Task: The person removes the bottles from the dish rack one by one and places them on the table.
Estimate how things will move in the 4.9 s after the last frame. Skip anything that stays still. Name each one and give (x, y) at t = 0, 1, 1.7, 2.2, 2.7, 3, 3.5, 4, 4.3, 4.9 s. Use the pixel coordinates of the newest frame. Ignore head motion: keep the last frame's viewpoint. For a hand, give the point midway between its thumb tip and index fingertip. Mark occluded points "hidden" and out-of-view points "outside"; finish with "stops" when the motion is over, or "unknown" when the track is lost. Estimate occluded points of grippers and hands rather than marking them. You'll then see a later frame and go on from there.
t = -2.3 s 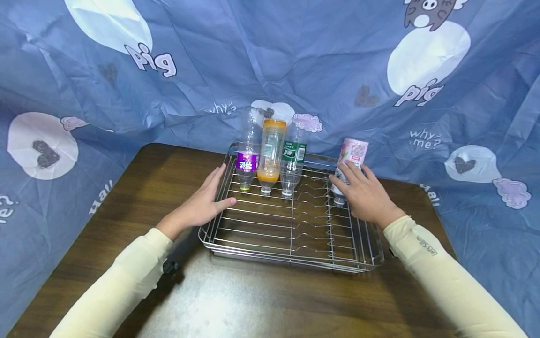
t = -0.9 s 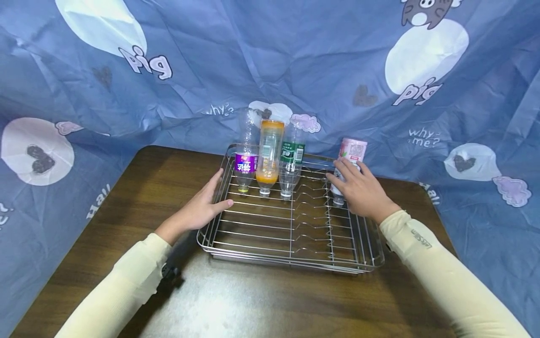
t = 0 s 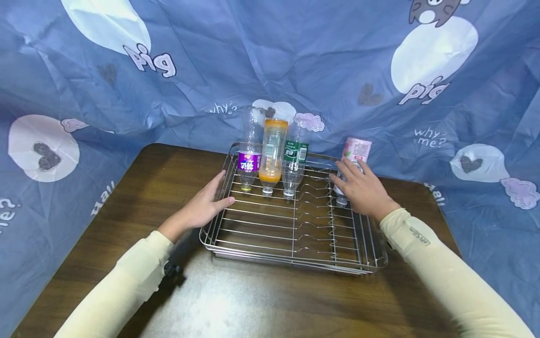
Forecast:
right hand: (336, 186) (336, 180) (337, 178) (336, 178) (335, 179) (336, 180) (339, 180) (339, 178) (342, 176) (343, 175)

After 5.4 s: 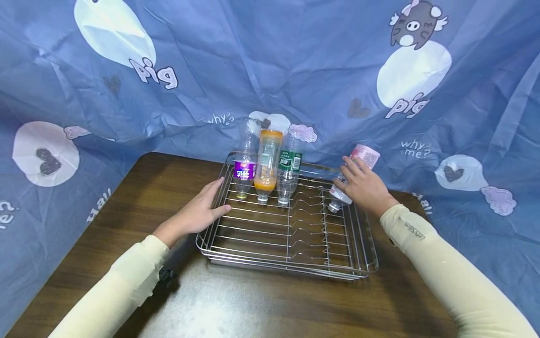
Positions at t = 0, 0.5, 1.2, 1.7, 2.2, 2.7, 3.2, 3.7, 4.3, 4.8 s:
pink-labeled tea bottle: (351, 177) (351, 177) (353, 175) (351, 177) (347, 178) (342, 179) (339, 181) (336, 183) (333, 184) (331, 186)
right hand: (336, 183) (337, 184) (339, 182) (338, 182) (334, 183) (328, 185) (327, 187) (325, 188) stops

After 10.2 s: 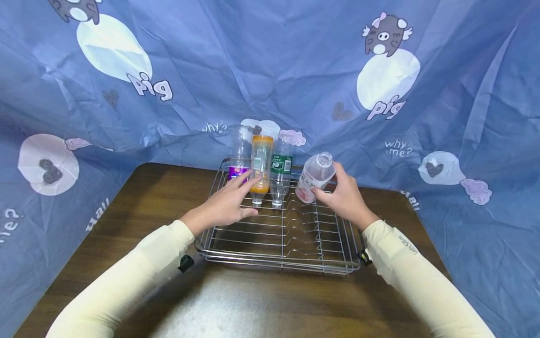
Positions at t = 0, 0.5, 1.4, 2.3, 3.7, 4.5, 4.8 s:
pink-labeled tea bottle: (314, 178) (312, 180) (310, 180) (310, 178) (295, 190) stops
right hand: (313, 178) (312, 177) (310, 179) (312, 175) (297, 185) (294, 187) (293, 187)

